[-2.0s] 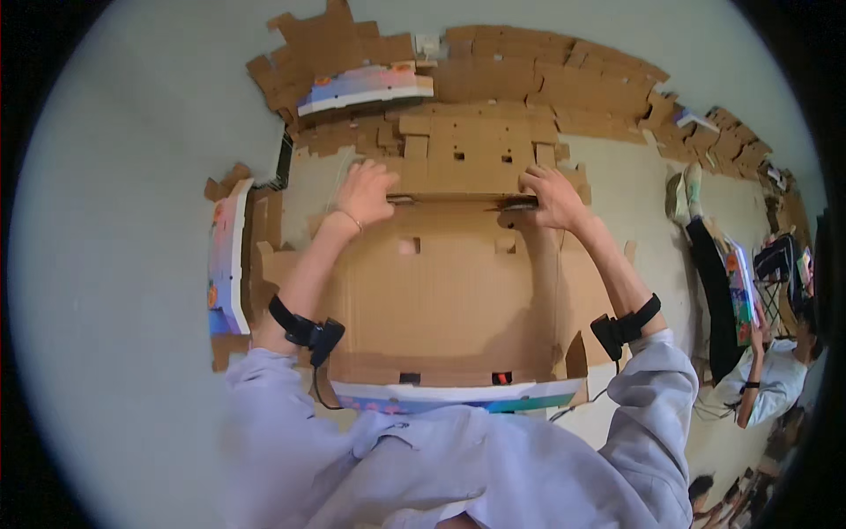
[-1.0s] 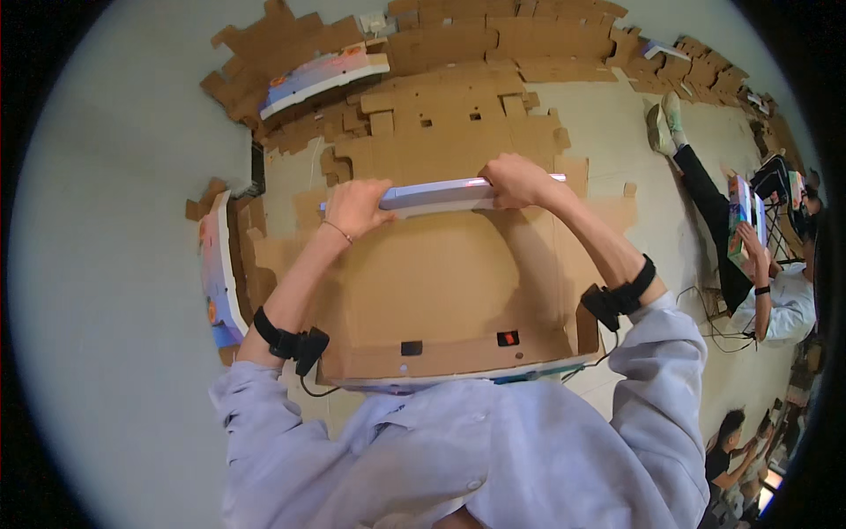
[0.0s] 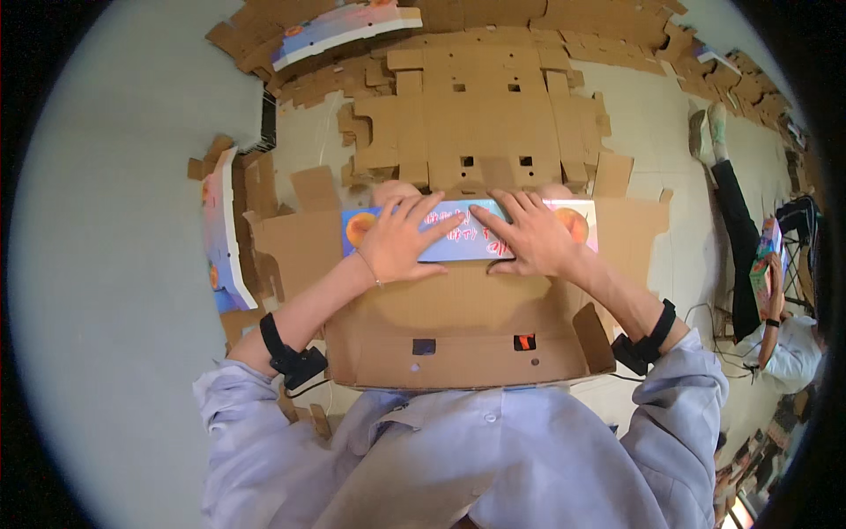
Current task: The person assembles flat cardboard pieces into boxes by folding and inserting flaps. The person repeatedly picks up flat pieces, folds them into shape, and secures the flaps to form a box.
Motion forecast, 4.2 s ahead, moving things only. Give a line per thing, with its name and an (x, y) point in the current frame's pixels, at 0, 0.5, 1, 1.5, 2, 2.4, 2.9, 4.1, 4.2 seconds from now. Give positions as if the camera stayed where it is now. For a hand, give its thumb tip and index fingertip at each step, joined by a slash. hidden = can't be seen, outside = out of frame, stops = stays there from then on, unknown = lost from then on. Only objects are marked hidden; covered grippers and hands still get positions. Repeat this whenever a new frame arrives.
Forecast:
printed cardboard peach box blank: (468, 275) (461, 261) (471, 249) (468, 207) (468, 187) (476, 182) (480, 178) (482, 185) (482, 187)
left hand: (442, 260)/(462, 209) (184, 173)/(169, 150) (316, 356)/(311, 333) (306, 314)/(309, 278) (304, 264)/(303, 243) (309, 233)/(290, 219) (306, 239)/(303, 211) (313, 238)/(308, 223) (311, 237)/(307, 222)
right hand: (494, 260)/(478, 203) (730, 145)/(734, 143) (613, 366)/(604, 352) (627, 266)/(615, 260) (641, 256)/(640, 247) (637, 260)/(642, 250) (645, 261)/(651, 243) (650, 269)/(645, 245) (630, 285)/(637, 249)

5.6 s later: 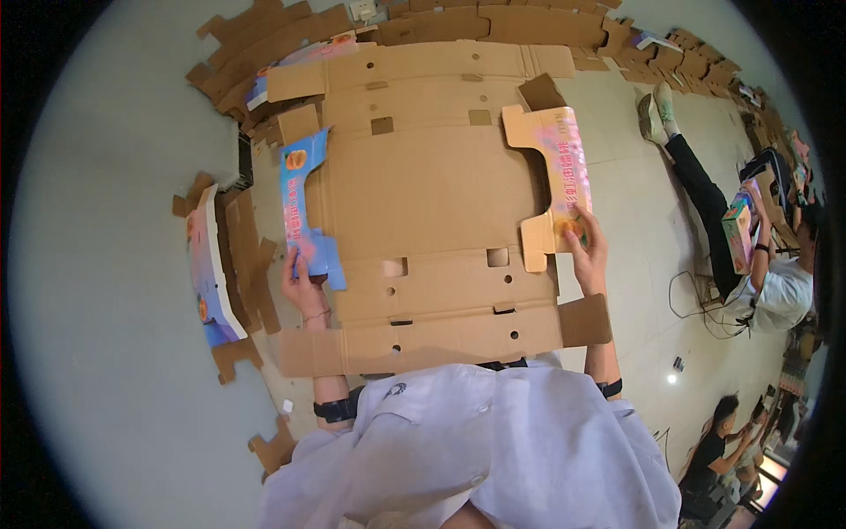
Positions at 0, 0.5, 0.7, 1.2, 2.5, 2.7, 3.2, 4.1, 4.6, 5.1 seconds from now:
printed cardboard peach box blank: (439, 188) (443, 218) (443, 220) (444, 217) (452, 237) (451, 237) (453, 241) (451, 235) (448, 228) (452, 222)
left hand: (299, 259)/(294, 247) (309, 294)/(302, 288) (298, 293)/(301, 287) (312, 180)/(318, 182) (398, 165)/(389, 170) (405, 165)/(392, 174) (420, 174)/(399, 172) (415, 237)/(421, 195) (337, 226)/(342, 222) (344, 208)/(358, 225)
right hand: (563, 233)/(575, 205) (587, 261)/(588, 245) (605, 253)/(592, 244) (588, 150)/(569, 153) (500, 140)/(513, 151) (501, 141)/(513, 156) (493, 150)/(503, 152) (500, 212)/(485, 181) (541, 195)/(542, 183) (532, 199)/(545, 188)

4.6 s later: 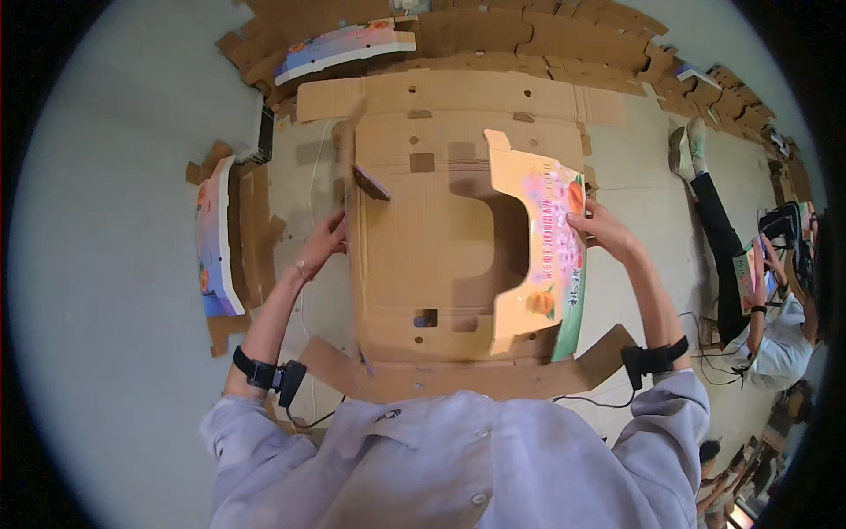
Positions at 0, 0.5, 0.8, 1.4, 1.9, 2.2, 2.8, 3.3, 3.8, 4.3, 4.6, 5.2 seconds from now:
printed cardboard peach box blank: (465, 238) (470, 233) (467, 232) (459, 229) (462, 233) (462, 234) (473, 233) (471, 226) (572, 114) (718, 186) (736, 250) (736, 250)
printed cardboard peach box blank: hidden hidden hidden hidden hidden hidden hidden hidden hidden (501, 142) (501, 142) (483, 136)
left hand: (352, 219)/(358, 214) (361, 201)/(373, 220) (357, 200)/(373, 216) (355, 206)/(369, 221) (363, 203)/(373, 223) (375, 210)/(374, 227) (339, 217)/(349, 219) (237, 279)/(269, 276) (325, 190)/(381, 172) (444, 244)/(433, 227) (422, 243)/(415, 230) (397, 246)/(394, 233)
right hand: (566, 219)/(568, 205) (555, 221)/(570, 211) (554, 213)/(570, 176) (413, 224)/(381, 186) (403, 218)/(384, 196) (419, 201)/(406, 189) (634, 286)/(648, 259) (623, 329)/(624, 335) (727, 278)/(727, 278) (710, 234)/(706, 229) (620, 227)/(613, 224) (558, 238)/(571, 239)

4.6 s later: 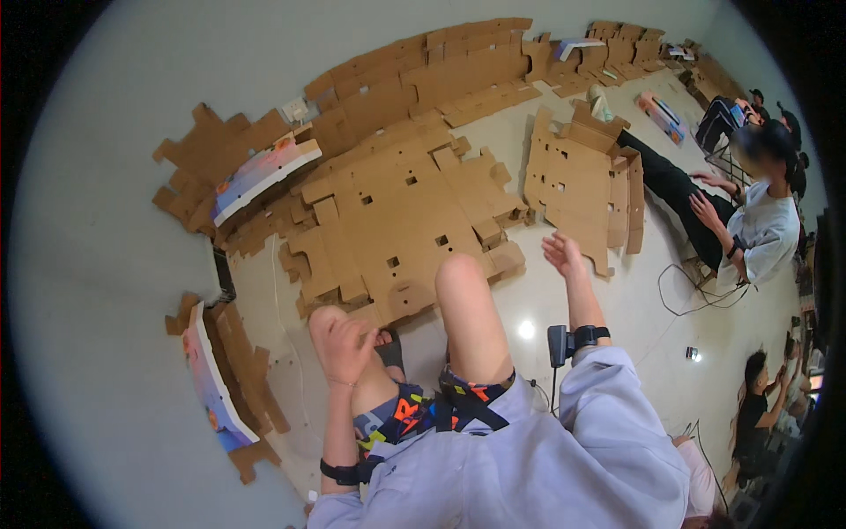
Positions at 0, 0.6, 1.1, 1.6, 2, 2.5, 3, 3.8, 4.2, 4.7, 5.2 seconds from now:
printed cardboard peach box blank: (403, 220) (397, 215) (404, 201) (373, 184) (369, 149) (403, 165) (328, 90) (379, 272) (382, 270) (382, 267) (373, 276)
left hand: (374, 335)/(364, 326) (354, 345)/(347, 336) (362, 333)/(357, 326) (385, 292)/(383, 289) (333, 269)/(369, 256) (420, 296)/(445, 308) (245, 289)/(260, 267) (371, 412)/(355, 384) (375, 401)/(358, 380) (342, 323)/(327, 327) (352, 330)/(339, 351)
right hand: (557, 232)/(551, 232) (510, 270)/(523, 263) (502, 263)/(517, 251) (465, 122)/(474, 128) (618, 76)/(594, 73) unknown

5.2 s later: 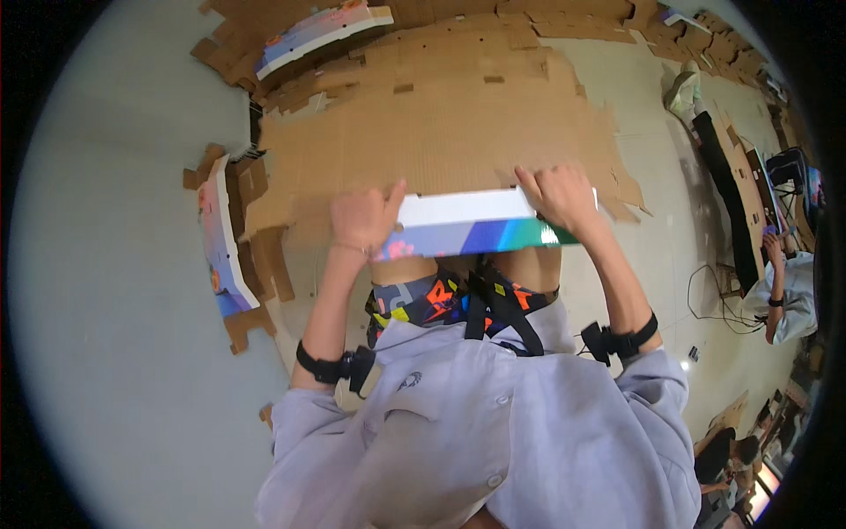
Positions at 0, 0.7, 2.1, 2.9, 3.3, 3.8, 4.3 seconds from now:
printed cardboard peach box blank: (443, 139) (457, 155) (467, 228) (465, 231) (471, 230) (469, 239) (465, 230)
left hand: (402, 193)/(379, 215) (429, 278)/(445, 235) (450, 285)/(432, 284) (273, 120)/(270, 120) (363, 90)/(366, 80) (378, 125)/(361, 103) (410, 174)/(407, 131)
right hand: (523, 176)/(544, 197) (489, 286)/(504, 239) (490, 269)/(504, 273) (627, 103)/(624, 105) (576, 73)/(568, 68) (552, 121)/(564, 103) (516, 150)/(510, 120)

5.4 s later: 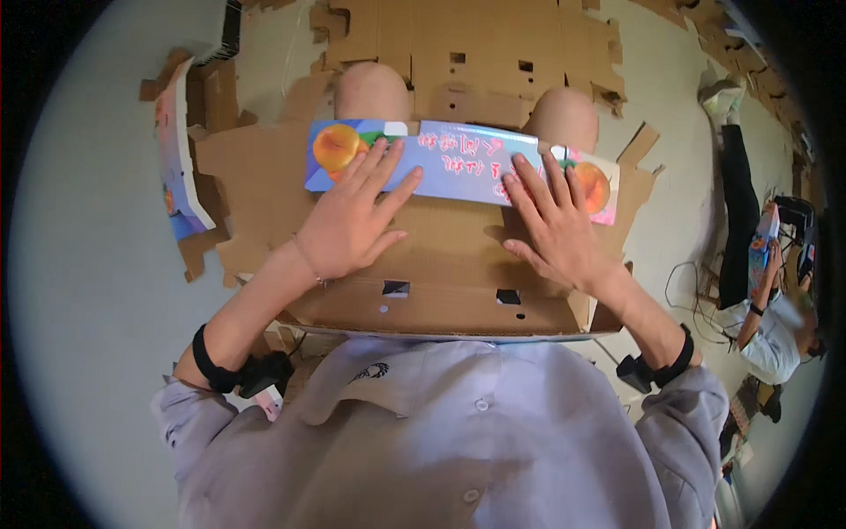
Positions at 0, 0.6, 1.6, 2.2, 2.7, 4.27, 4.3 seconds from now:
printed cardboard peach box blank: (456, 218) (459, 198) (460, 117) (472, 118) (479, 105) (482, 99) (482, 98)
left hand: (400, 223)/(420, 167) (173, 49)/(174, 32) (243, 232)/(246, 205) (236, 166)/(243, 151) (264, 170)/(256, 140) (307, 128)/(304, 127) (303, 127)/(303, 129)
right hand: (515, 240)/(514, 175) (752, 133)/(756, 115) (618, 212)/(606, 210) (652, 203)/(646, 187) (638, 214)/(647, 183) (628, 179)/(627, 180) (631, 178)/(628, 179)

